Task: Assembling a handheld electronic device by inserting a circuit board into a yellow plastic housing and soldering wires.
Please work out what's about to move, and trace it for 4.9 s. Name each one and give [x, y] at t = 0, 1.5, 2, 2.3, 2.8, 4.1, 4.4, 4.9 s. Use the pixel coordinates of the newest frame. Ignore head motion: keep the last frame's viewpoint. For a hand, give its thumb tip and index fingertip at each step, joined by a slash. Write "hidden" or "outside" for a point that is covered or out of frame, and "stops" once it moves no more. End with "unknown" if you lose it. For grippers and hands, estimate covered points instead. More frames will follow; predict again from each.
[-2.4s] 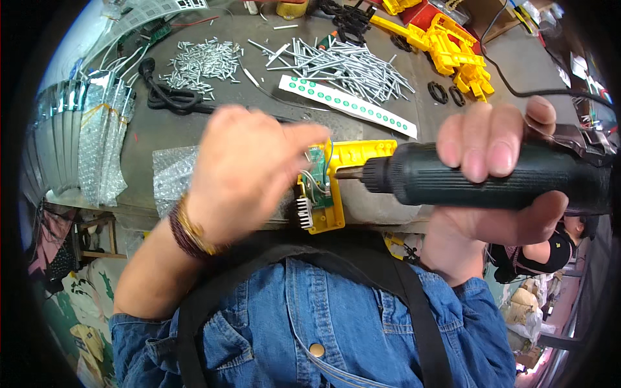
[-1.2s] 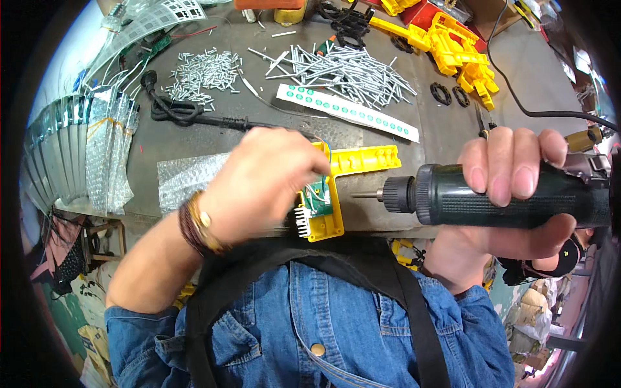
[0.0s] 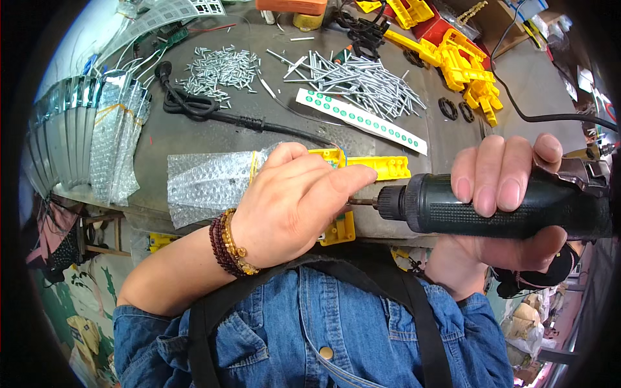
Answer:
dark green electric screwdriver: [500, 207] [430, 164] [504, 119] [506, 144] hidden [481, 155] stops
yellow device with bubble-wrapped plate: [332, 189] [333, 190] [334, 183] [327, 176] [327, 176] [331, 187] [318, 189] [313, 171]
bundled black power cord: [189, 105] [189, 105] [189, 105] [198, 101] [211, 49] [401, 165] [394, 171] [448, 172]
left hand: [334, 209]/[366, 175] [324, 235]/[336, 154] [324, 241]/[327, 151] [201, 123]/[207, 94] [199, 54]/[215, 28] [323, 185]/[358, 150] [301, 187]/[338, 169] [334, 206]/[356, 190]
right hand: [549, 280]/[552, 132] [410, 261]/[394, 124] [537, 209]/[442, 82] [490, 147]/[492, 134] [457, 113]/[452, 83] [410, 173]/[409, 160] [405, 173]/[404, 163] [399, 176]/[393, 165]

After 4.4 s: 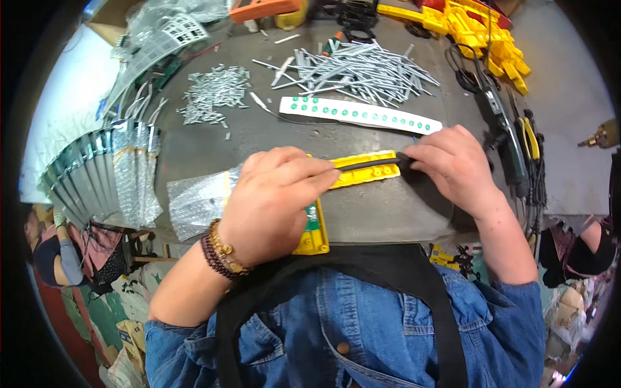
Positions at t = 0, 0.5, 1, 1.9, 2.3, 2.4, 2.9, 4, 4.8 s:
yellow device with bubble-wrapped plate: [312, 199] [303, 183] [292, 188] [202, 158] [204, 153] [194, 152] [193, 157] [208, 149] [204, 154]
bundled black power cord: [408, 163] [471, 155] [454, 152] outside outside outside stops
left hand: [294, 200]/[329, 176] [328, 216]/[351, 196] [237, 228]/[239, 170] [171, 199]/[176, 184] [179, 194]/[173, 176] [180, 197]/[165, 173] [216, 198]/[168, 147] [219, 207]/[171, 164] [218, 207]/[168, 166]
right hand: [417, 165]/[412, 155] [409, 169]/[399, 159] [503, 136]/[486, 122] outside stops

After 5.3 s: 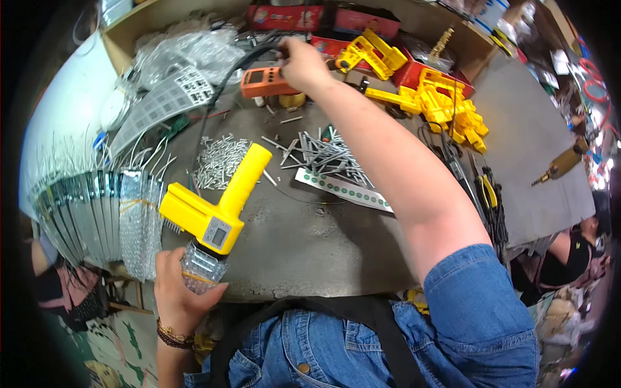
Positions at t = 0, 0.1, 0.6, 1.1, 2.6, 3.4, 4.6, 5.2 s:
yellow device with bubble-wrapped plate: [213, 225] [214, 227] [291, 242] [301, 260] [285, 251] [295, 245] [313, 245] [313, 252]
bundled black power cord: [260, 48] [251, 45] [491, 165] [422, 232] [430, 227] stops
yellow plastic housing cover: hidden hidden hidden hidden [457, 124] [449, 223] [331, 234] [321, 260]
left hand: [217, 288]/[185, 252] [218, 287]/[187, 253] [240, 263]/[250, 248] [320, 260]/[328, 235] [347, 277]/[362, 254] [354, 284]/[367, 264] [304, 293]/[310, 246] [309, 232]/[301, 232]
right hand: [282, 60]/[277, 51] [276, 53]/[270, 45] [490, 160]/[499, 138] [412, 237]/[410, 225] [456, 110]/[451, 100] [410, 244]/[402, 208] [325, 302]/[303, 296] [316, 255]/[331, 268]

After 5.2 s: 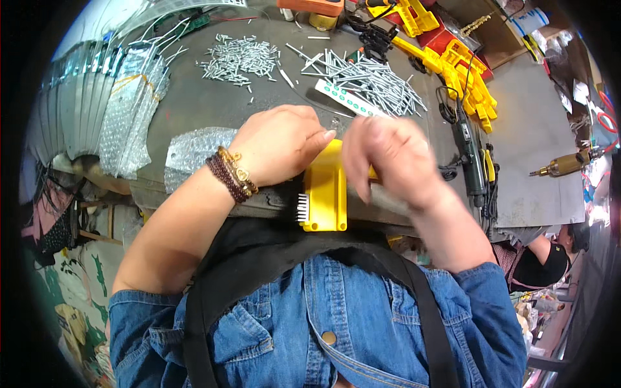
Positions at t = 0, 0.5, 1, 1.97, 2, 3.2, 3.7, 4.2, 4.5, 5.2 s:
yellow device with bubble-wrapped plate: [315, 170] [304, 170] [292, 165] [309, 181] [309, 181] [311, 164] stops
yellow plastic housing cover: [328, 175] [313, 178] [302, 173] [318, 186] [318, 186] [320, 173] [320, 173] [320, 173] [320, 173] [315, 172]
left hand: [326, 137]/[312, 140] [322, 136]/[317, 139] [307, 73]/[302, 66] [366, 139]/[387, 128] [367, 143]/[386, 132] [249, 92]/[237, 89] [314, 250]/[319, 233] [250, 97]/[250, 87] [246, 91]/[240, 84] [321, 134]/[312, 129]
right hand: [359, 134]/[356, 168] [344, 138]/[357, 151] [389, 104]/[392, 98] [365, 188]/[364, 177] [363, 186]/[361, 176] [336, 175]/[332, 164] [353, 234]/[352, 222] [272, 82]/[276, 75] [277, 73]/[279, 65] [391, 136]/[387, 127]

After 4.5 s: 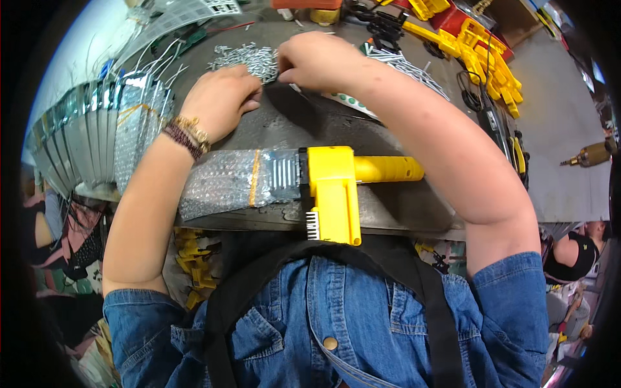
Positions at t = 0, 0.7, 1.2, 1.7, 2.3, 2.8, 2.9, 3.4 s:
dark green electric screwdriver: [493, 126] [493, 126] [493, 126] [497, 137] [550, 184] [538, 144] [539, 143] [546, 127]
yellow device with bubble-wrapped plate: [325, 172] [322, 172] [342, 170] [342, 170] [338, 196] stops
yellow plastic housing cover: [335, 181] [329, 183] [342, 181] [342, 181] [342, 204] [337, 215] stops
left hand: [253, 102]/[246, 96] [333, 141]/[322, 136] [314, 119]/[303, 120] [304, 87]/[307, 76] [392, 173]/[396, 153] [380, 186]/[381, 159] [382, 185]/[387, 156] [383, 187]/[383, 160]
right hand: [283, 79]/[284, 70] [407, 137]/[402, 128] [419, 189]/[413, 179] [492, 158]/[509, 141] [525, 197]/[532, 151] [480, 158]/[482, 97] [480, 159]/[478, 101] [500, 148]/[481, 70]

